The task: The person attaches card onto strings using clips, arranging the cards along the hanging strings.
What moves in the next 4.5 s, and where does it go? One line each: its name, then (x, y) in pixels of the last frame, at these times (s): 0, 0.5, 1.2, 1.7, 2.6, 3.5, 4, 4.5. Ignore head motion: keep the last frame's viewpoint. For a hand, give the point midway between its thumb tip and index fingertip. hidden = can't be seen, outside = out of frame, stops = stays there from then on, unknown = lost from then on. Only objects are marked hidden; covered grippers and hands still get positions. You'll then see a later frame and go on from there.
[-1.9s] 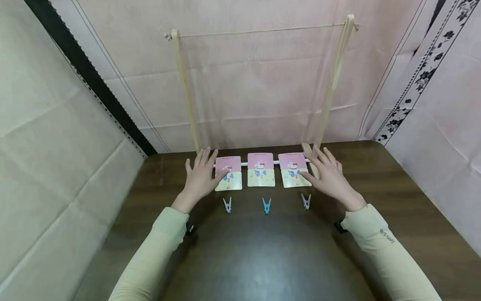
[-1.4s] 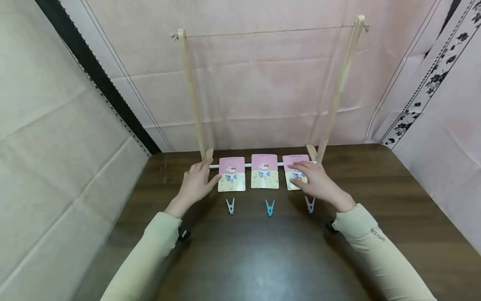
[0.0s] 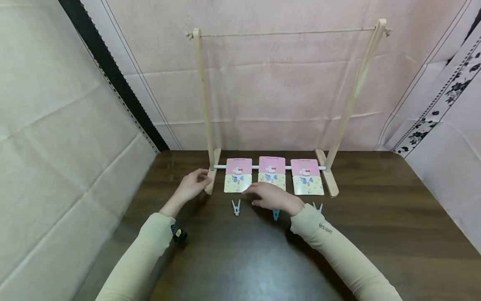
left hand: (209, 175) (213, 173) (221, 174) (223, 173) (225, 173) (225, 172) (226, 168) (224, 166)
right hand: (246, 199) (252, 197) (265, 195) (273, 195) (279, 196) stops

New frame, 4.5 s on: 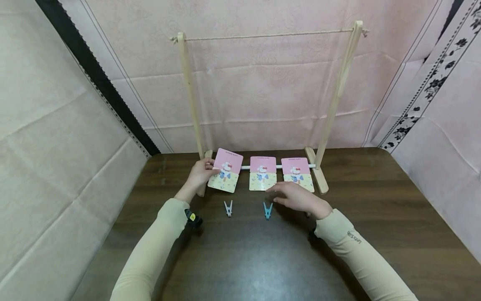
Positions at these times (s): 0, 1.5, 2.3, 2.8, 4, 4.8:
pink and yellow Hello Kitty card: (225, 171) (171, 171) stops
left hand: (216, 167) (159, 170) stops
right hand: (269, 196) (240, 190) (224, 200) (223, 203) (226, 207) (230, 205)

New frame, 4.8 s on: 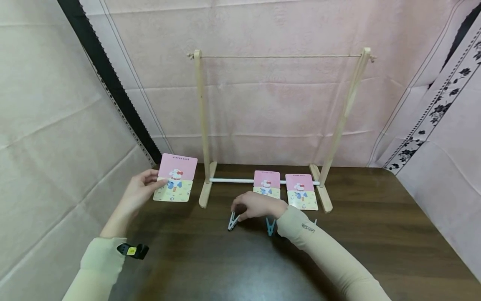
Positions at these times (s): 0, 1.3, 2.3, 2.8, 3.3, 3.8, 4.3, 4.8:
pink and yellow Hello Kitty card: (175, 177) (182, 164) (203, 153) (219, 142) (224, 132) (230, 120) (240, 110) (258, 105)
pale grey-blue clothespin: (233, 222) (257, 190) (285, 177) (300, 174) (307, 169) (314, 153) (322, 140) (329, 131)
left hand: (164, 177) (169, 164) (192, 153) (208, 143) (213, 133) (218, 122) (228, 111) (245, 106)
right hand: (233, 216) (257, 190) (286, 176) (302, 173) (309, 167) (317, 152) (327, 139) (334, 128)

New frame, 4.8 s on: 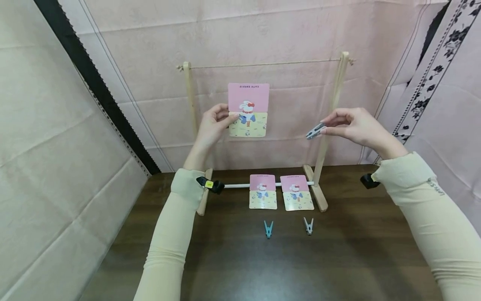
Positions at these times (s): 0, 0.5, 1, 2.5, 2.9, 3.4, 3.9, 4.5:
pink and yellow Hello Kitty card: (248, 110) (260, 103) (262, 98) (263, 94) stops
pale grey-blue clothespin: (316, 131) (320, 126) (319, 109) (286, 50) (280, 53) (273, 56) (272, 56) (272, 60)
left hand: (235, 112) (247, 104) (249, 100) (250, 97) stops
right hand: (320, 128) (325, 123) (326, 104) (291, 44) (282, 46) (275, 48) (273, 47) (271, 51)

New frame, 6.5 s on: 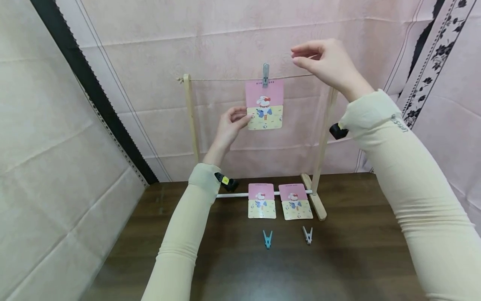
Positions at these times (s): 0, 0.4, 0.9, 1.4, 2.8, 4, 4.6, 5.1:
left hand: (247, 112) (238, 115) (227, 127) (224, 138) (238, 172) (246, 180) (250, 182) (252, 183)
right hand: (290, 57) (306, 75) (314, 109) (318, 138) (290, 203) (275, 222) (273, 227) (271, 230)

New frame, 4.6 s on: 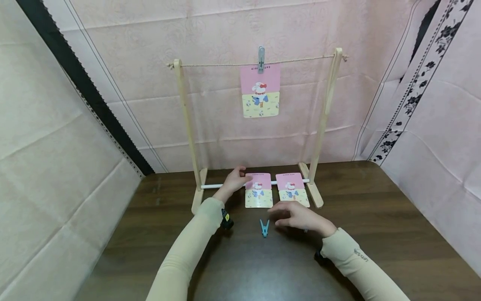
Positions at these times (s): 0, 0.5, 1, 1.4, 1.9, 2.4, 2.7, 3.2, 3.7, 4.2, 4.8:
pink and yellow Hello Kitty card: (259, 190) (259, 190) (259, 190) (258, 190) (255, 189) (251, 187) (247, 186) (243, 186) (236, 181) (232, 179) (227, 173)
left hand: (247, 173) (249, 174) (250, 176) (249, 176) (247, 174) (244, 170) (241, 170) (238, 169) (232, 168) (228, 165) (223, 159)
right hand: (270, 218) (268, 221) (267, 223) (265, 225) (266, 225) (264, 225) (263, 226) (264, 227) stops

